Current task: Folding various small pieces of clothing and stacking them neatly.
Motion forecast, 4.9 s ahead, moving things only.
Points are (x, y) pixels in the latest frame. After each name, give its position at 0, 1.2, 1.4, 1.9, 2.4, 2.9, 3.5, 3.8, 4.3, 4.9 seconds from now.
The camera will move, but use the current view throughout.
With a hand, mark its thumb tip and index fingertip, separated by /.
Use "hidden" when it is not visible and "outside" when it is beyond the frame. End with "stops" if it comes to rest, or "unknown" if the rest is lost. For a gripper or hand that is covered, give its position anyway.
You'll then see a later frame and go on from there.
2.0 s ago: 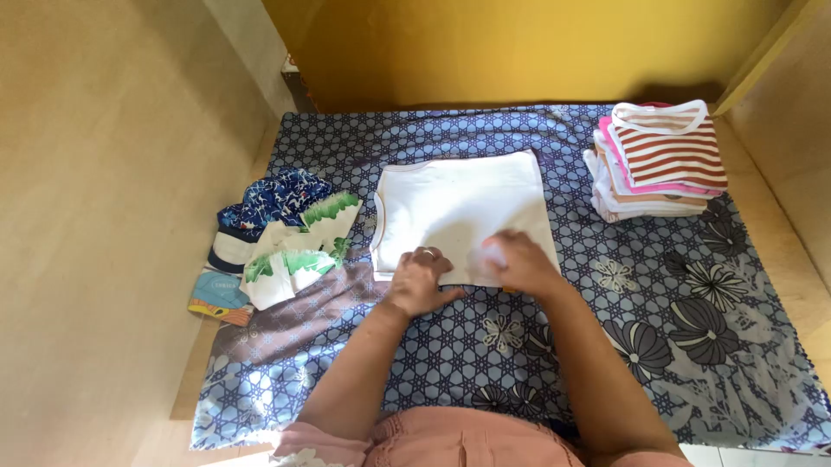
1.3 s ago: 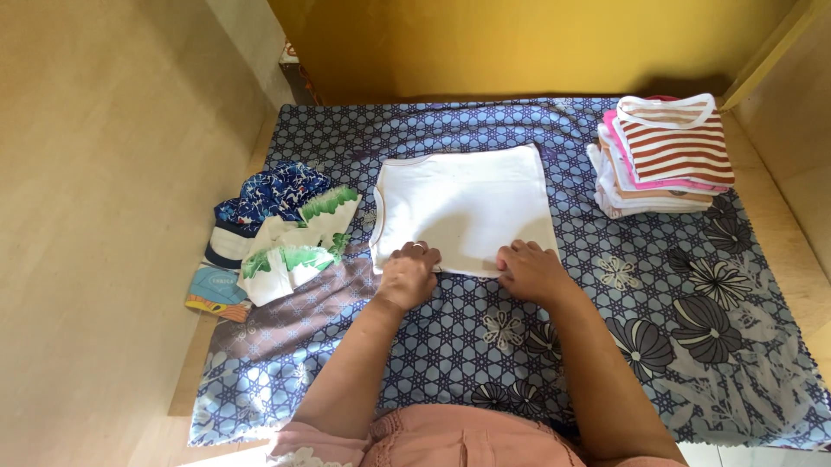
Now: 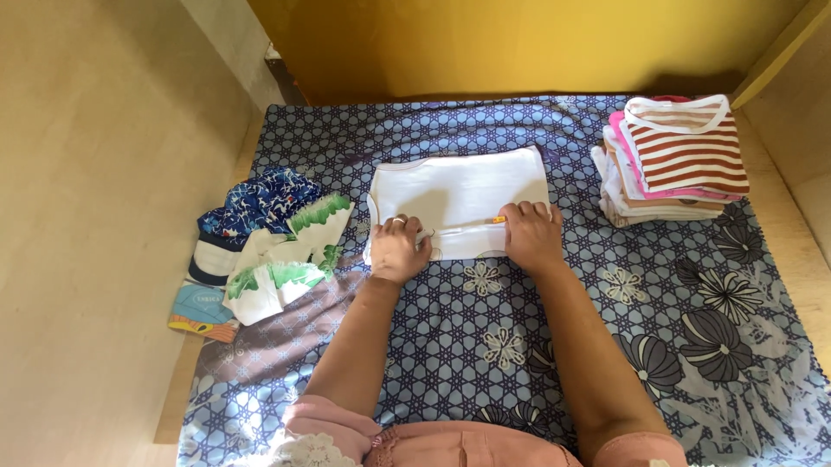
left hand: (425, 238)/(417, 232) (447, 253)/(450, 228) (419, 244)/(416, 222) (417, 249)/(384, 214) (436, 253)/(440, 245) (436, 254)/(436, 241) (435, 255)/(434, 243) (434, 256)/(434, 249) (408, 258)/(409, 254) (446, 250)/(449, 224)
right hand: (510, 223)/(505, 216) (491, 225)/(499, 198) (453, 236)/(446, 211) (445, 246)/(455, 213) (446, 247)/(454, 215) (457, 240)/(454, 212) (458, 254)/(448, 237) (458, 253)/(447, 236) (480, 244)/(469, 235) (465, 247)/(461, 225)

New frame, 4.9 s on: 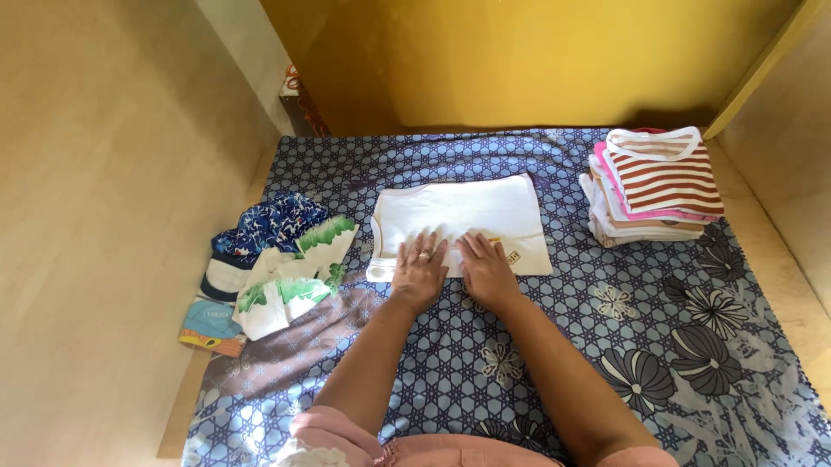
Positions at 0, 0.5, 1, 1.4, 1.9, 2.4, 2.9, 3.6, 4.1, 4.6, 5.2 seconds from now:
left hand: (445, 266)/(448, 241) (442, 266)/(428, 232) (433, 243)/(412, 219) (432, 214)/(418, 188) (425, 201)/(408, 178) (419, 200)/(429, 173) (411, 199)/(422, 183) (385, 226)/(389, 220) (432, 241)/(441, 228) (429, 234)/(435, 231) (436, 233)/(430, 236)
right hand: (463, 263)/(459, 242) (484, 263)/(494, 232) (494, 242)/(502, 225) (468, 207)/(471, 188) (505, 181)/(516, 161) (504, 183)/(496, 173) (505, 190)/(504, 182) (515, 233)/(510, 226) (515, 233)/(513, 224) (520, 226)/(511, 221) (520, 230)/(516, 215)

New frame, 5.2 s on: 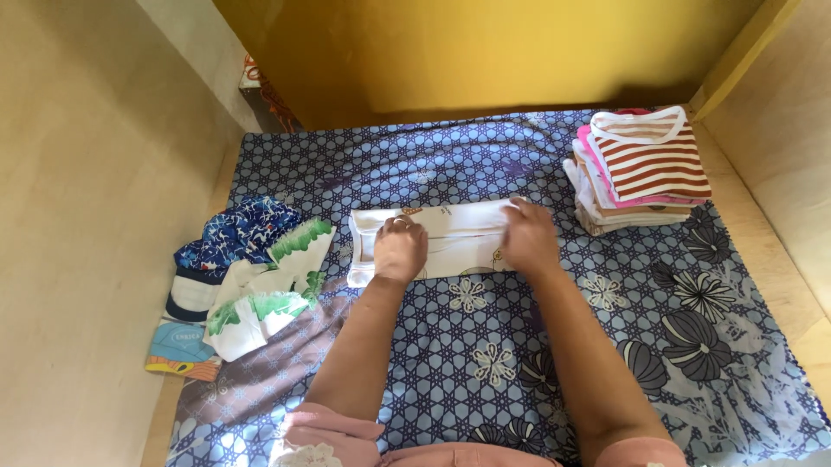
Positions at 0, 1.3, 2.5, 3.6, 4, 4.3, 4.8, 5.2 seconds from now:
left hand: (422, 235)/(416, 238) (427, 236)/(417, 209) (433, 229)/(423, 205) (424, 233)/(418, 207) (425, 233)/(419, 205) (427, 231)/(418, 204) (428, 236)/(412, 208) (401, 237)/(379, 211)
right hand: (510, 227)/(505, 212) (431, 230)/(431, 205) (427, 227)/(430, 205) (502, 218)/(518, 196) (448, 225)/(451, 200) (438, 230)/(440, 206) stops

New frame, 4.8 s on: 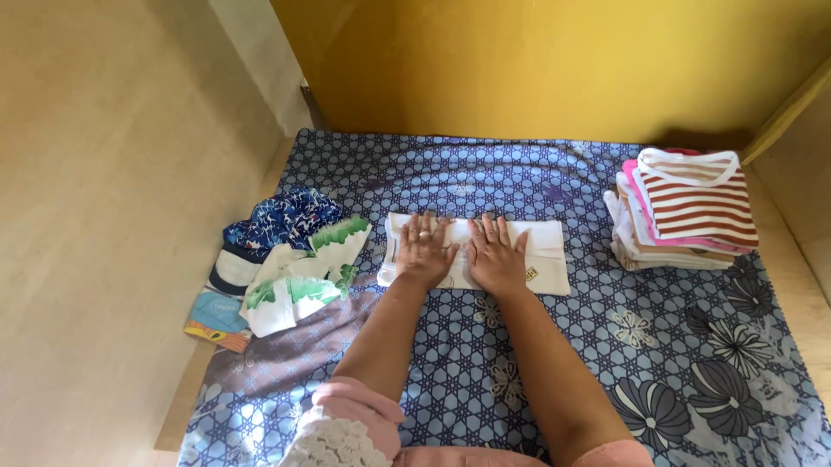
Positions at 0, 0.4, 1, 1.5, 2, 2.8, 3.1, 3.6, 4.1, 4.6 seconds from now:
white baby shirt with cartoon print: (475, 254) (474, 252) (473, 249) (472, 250) (474, 250) (470, 248) (470, 251) (447, 248) stops
left hand: (457, 243)/(446, 214) (432, 240)/(413, 212) (468, 241)/(461, 217) (464, 245)/(457, 215) (463, 247)/(457, 216) (463, 244)/(456, 213) (462, 246)/(455, 215) (447, 210)/(481, 214) (461, 239)/(465, 219) (477, 246)/(472, 223)
right hand: (468, 243)/(472, 219) (468, 241)/(472, 218) (467, 240)/(472, 216) (501, 240)/(518, 218) (559, 238)/(573, 225) (539, 237)/(560, 239) (540, 237)/(559, 238) (468, 223)/(467, 218) (513, 222)/(510, 214) (495, 237)/(495, 216)

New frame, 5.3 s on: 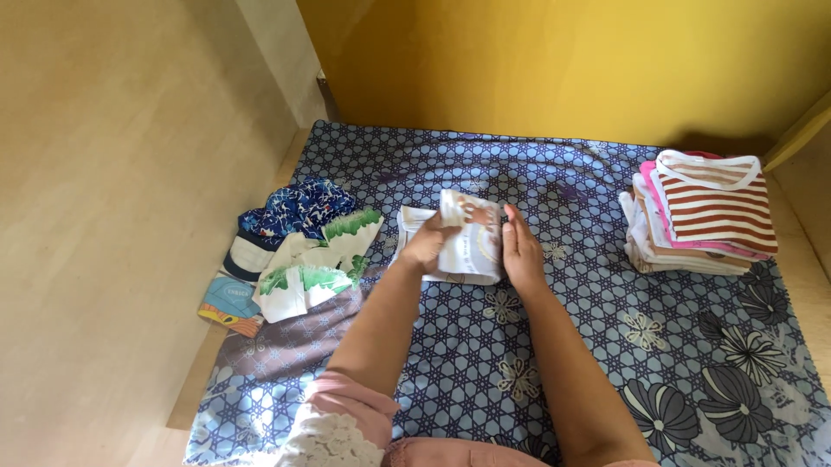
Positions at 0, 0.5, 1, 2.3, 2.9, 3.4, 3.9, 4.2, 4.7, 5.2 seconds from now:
white baby shirt with cartoon print: (457, 239) (434, 240) (435, 242) (438, 242) (436, 243) (441, 235) (503, 232) (510, 235) (512, 231) (510, 224)
left hand: (461, 229)/(461, 207) (414, 235)/(414, 218) (405, 236)/(393, 209) (440, 236)/(417, 203) (431, 236)/(406, 201) (423, 224)/(416, 203) (431, 228)/(450, 210) (445, 226)/(471, 214) (443, 229)/(473, 214) (456, 224)/(471, 212)
right hand: (508, 224)/(507, 204) (443, 251)/(443, 224) (437, 256)/(440, 228) (449, 239)/(469, 211) (471, 227)/(482, 233) (475, 216)/(484, 210) (533, 216)/(539, 200) (482, 284)/(480, 254) (492, 265)/(491, 255) (510, 241)/(515, 233)

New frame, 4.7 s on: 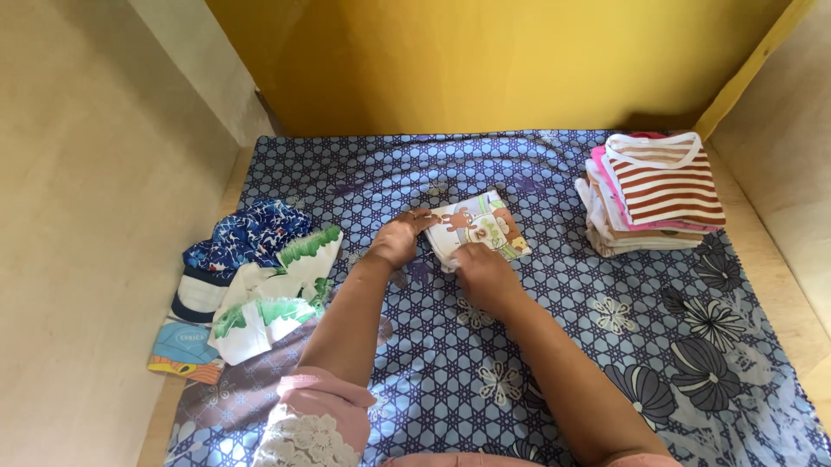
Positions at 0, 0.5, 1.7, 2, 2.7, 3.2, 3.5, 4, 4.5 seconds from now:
white baby shirt with cartoon print: (476, 231) (473, 225) (462, 259) (463, 261) (465, 256) (465, 253) stops
left hand: (408, 238)/(436, 219) (421, 231)/(434, 216) (412, 211)/(421, 215) (418, 222)/(421, 213) (427, 219)/(423, 212) (428, 216)/(424, 210) (442, 233)/(446, 211) (455, 244)/(451, 216) (432, 248)/(434, 219)
right hand: (461, 269)/(458, 259) (475, 241)/(479, 233) (507, 208)/(497, 218) (489, 229)/(495, 209) (506, 214)/(509, 212) (497, 219)/(506, 218) (482, 232)/(481, 209) (459, 243)/(462, 214) (477, 238)/(472, 207)

